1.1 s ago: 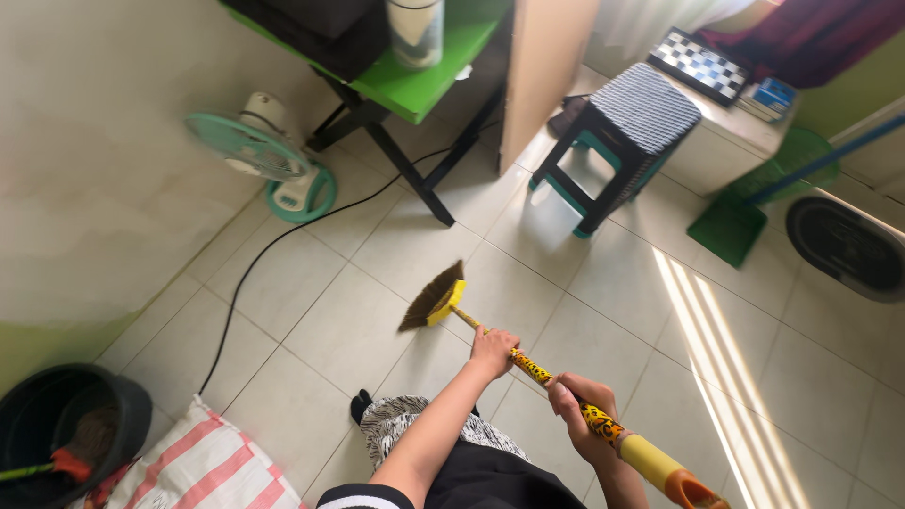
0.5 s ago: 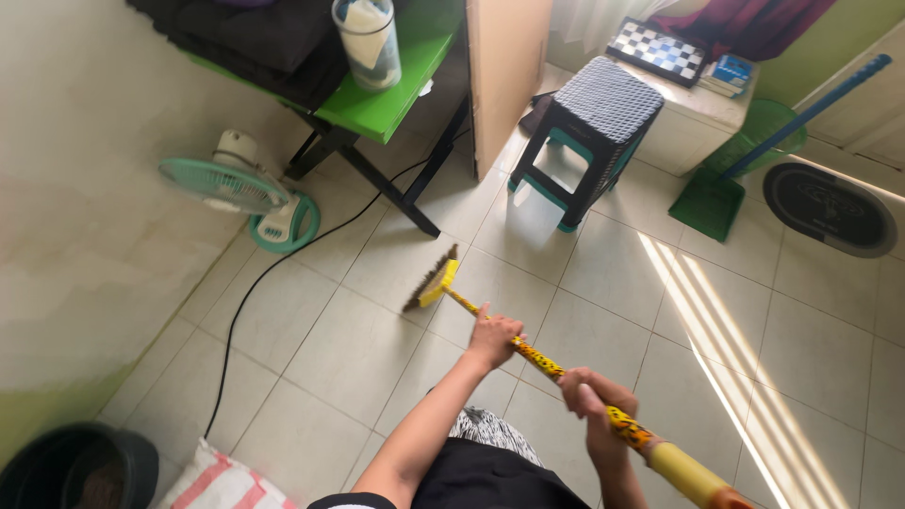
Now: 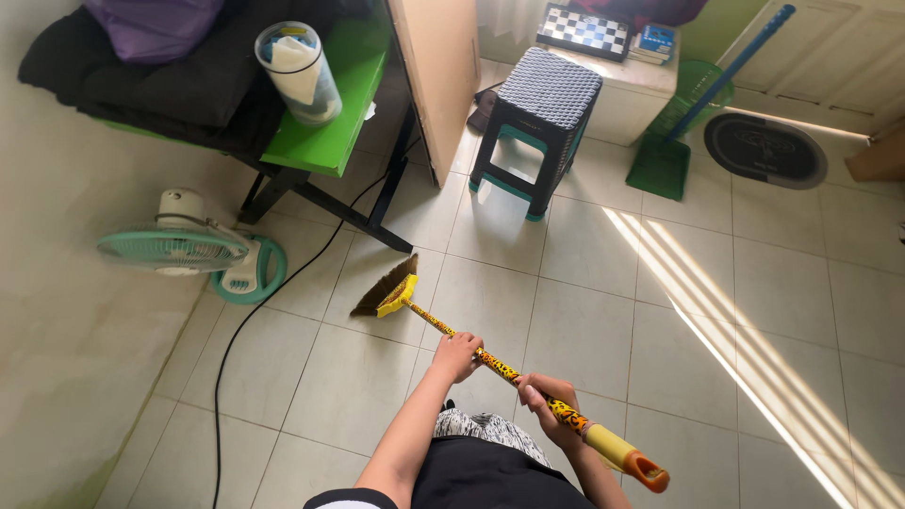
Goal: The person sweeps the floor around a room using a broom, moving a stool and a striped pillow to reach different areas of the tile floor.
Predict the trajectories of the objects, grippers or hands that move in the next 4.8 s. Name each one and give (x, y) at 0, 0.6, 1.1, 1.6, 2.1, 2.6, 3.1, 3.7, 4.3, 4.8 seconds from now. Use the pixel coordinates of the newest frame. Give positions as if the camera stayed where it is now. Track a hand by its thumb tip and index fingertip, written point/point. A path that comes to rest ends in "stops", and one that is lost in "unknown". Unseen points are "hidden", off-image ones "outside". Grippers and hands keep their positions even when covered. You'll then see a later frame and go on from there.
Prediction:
yellow broom with leopard-print handle: (489, 361) (500, 368) (575, 370) (694, 374) (758, 373) (663, 368) (715, 369) (778, 357) (775, 332) (793, 327)
left hand: (481, 363)/(477, 349) (489, 367)/(485, 354) (553, 369)/(549, 355) (667, 377)/(659, 362) (712, 372)/(712, 358) (629, 372)/(624, 362) (678, 370)/(672, 358) (748, 364)/(747, 348) (849, 360)/(868, 336) (875, 357)/(882, 337)
right hand: (529, 386)/(531, 402) (541, 398)/(543, 414) (629, 398)/(628, 415) (770, 401)/(767, 419) outside (786, 384)/(787, 402) (823, 386)/(826, 408) (847, 366)/(849, 389) (867, 319)/(885, 298) (864, 380)/(851, 321)

